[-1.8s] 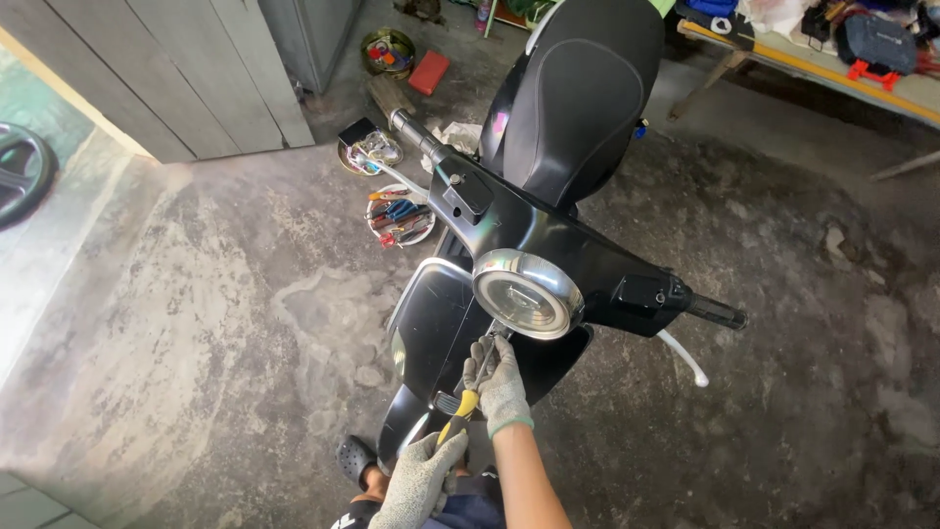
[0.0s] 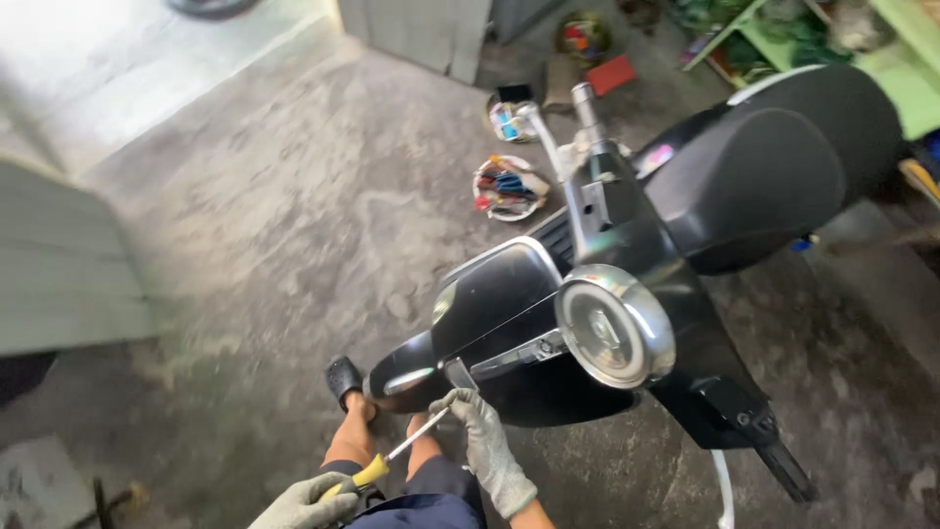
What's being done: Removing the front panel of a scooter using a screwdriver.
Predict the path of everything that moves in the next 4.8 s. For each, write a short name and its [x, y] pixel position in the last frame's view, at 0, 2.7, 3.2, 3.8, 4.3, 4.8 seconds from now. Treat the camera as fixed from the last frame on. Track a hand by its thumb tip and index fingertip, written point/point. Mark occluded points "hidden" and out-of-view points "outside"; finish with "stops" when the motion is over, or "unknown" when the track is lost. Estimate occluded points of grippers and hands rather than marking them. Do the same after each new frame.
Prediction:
yellow and black screwdriver: [376, 467] hidden hidden outside outside outside
chrome front panel trim strip: [517, 357] [537, 336] [536, 338] [550, 339] [549, 340] [492, 338]
left hand: [351, 500]/[356, 499] [528, 360]/[522, 329] [535, 360]/[525, 328] [550, 359]/[547, 316] [557, 358]/[546, 324] [461, 351]/[464, 356]

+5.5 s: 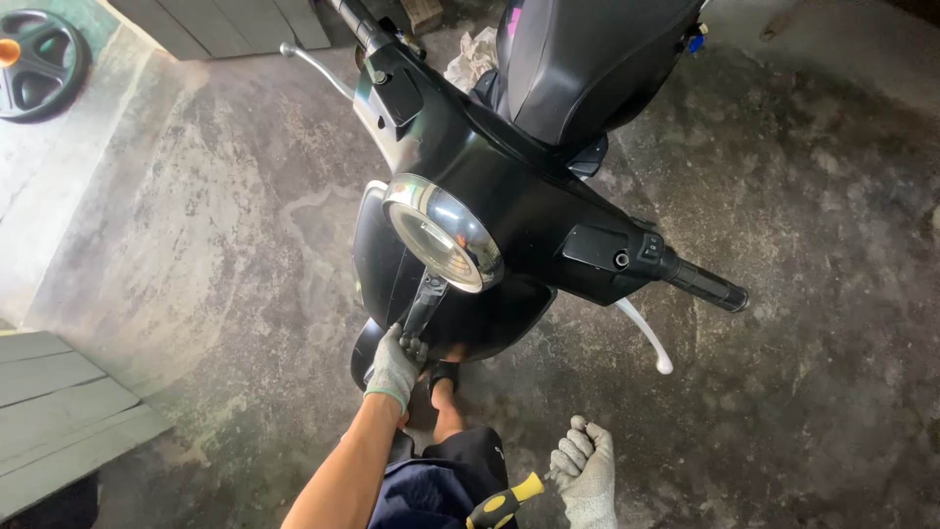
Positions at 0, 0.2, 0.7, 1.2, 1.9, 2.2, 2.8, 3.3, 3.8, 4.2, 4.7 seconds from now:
yellow and black screwdriver: [523, 491] [522, 486] [521, 479] [532, 481] [521, 465] [521, 460] [511, 477] [527, 487] [511, 482] [503, 477] [500, 477]
chrome front panel trim strip: [423, 307] [423, 307] [425, 306] [425, 305] [430, 302] [429, 299] [433, 304] [423, 303] [437, 287] stops
left hand: [394, 324]/[402, 335] [396, 319]/[403, 327] [393, 324]/[406, 333] [409, 344]/[403, 335] [418, 342]/[403, 326] [413, 340]/[404, 326] [411, 339]/[411, 329] [409, 313]/[395, 291] [454, 296]/[438, 265] [456, 295]/[444, 267] [460, 297]/[451, 286]
right hand: [589, 425]/[579, 424] [586, 420]/[576, 419] [582, 411]/[573, 412] [595, 415]/[586, 418] [580, 398]/[574, 402] [580, 396]/[571, 398] [574, 409]/[566, 411] [593, 430]/[584, 430] [578, 421]/[571, 421] [573, 421]/[568, 424] [573, 425]/[568, 430]

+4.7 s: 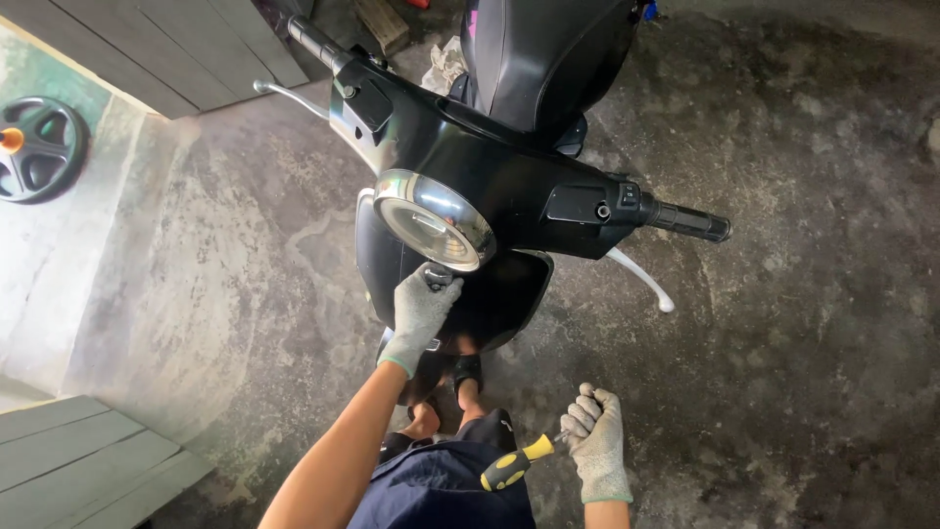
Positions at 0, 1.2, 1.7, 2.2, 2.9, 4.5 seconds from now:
yellow and black screwdriver: [535, 451] [561, 457] [567, 452] [564, 443] [563, 447] [252, 413]
left hand: [460, 284]/[449, 275] [461, 287]/[453, 285] [462, 294]/[456, 287] [465, 284]/[432, 265] [444, 288]/[419, 261] [220, 428]/[247, 423]
right hand: [597, 388]/[593, 394] [627, 399]/[622, 404] [634, 396]/[629, 400] [627, 384]/[621, 389] [621, 384]/[617, 389] [287, 356]/[278, 366]

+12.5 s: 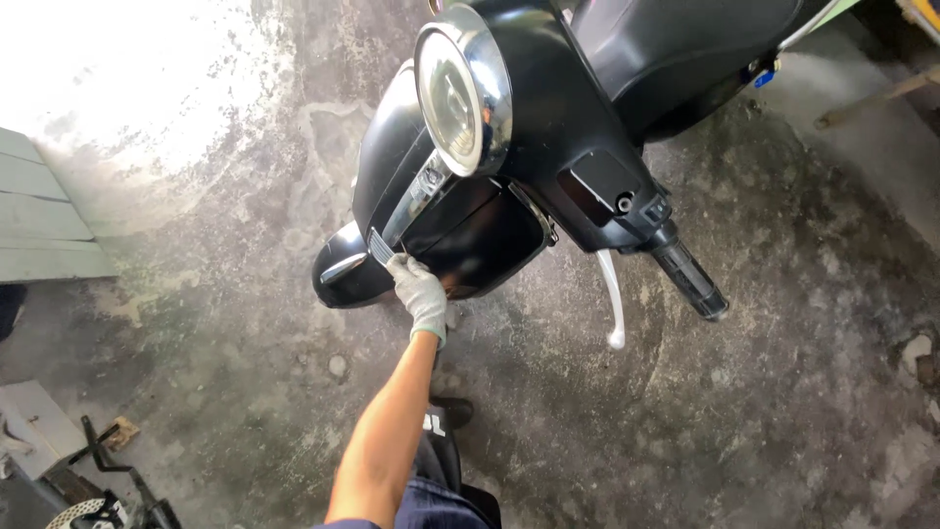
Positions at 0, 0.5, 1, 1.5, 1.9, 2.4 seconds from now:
chrome front panel trim strip: [416, 200] [416, 200] [420, 238] [450, 402] [471, 452] [497, 499]
left hand: [411, 256]/[409, 254] [396, 224]/[366, 190] [404, 294]/[409, 281] [399, 482]/[413, 442] [418, 518]/[430, 479] outside/[454, 517]

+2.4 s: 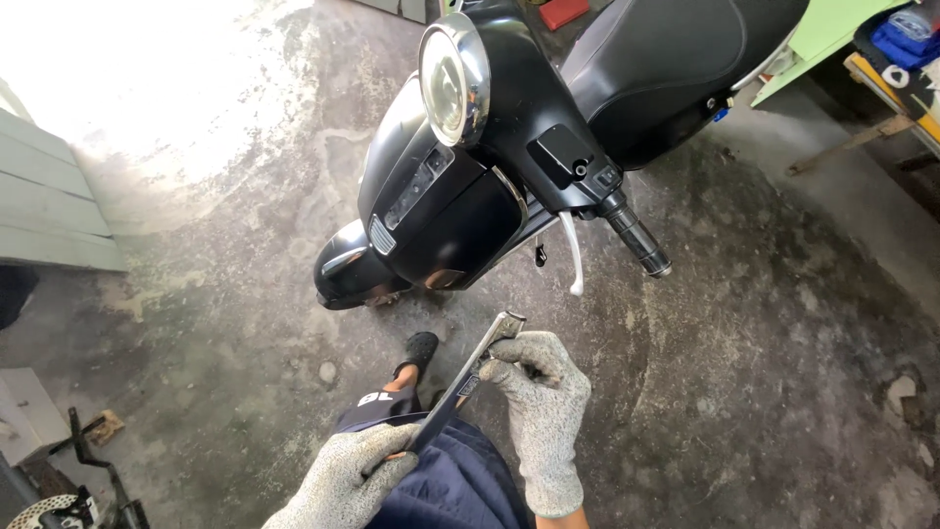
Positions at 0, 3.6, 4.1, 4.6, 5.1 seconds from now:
yellow and black screwdriver: hidden hidden hidden [358, 319] [387, 222]
chrome front panel trim strip: [461, 386] [188, 402] hidden hidden hidden

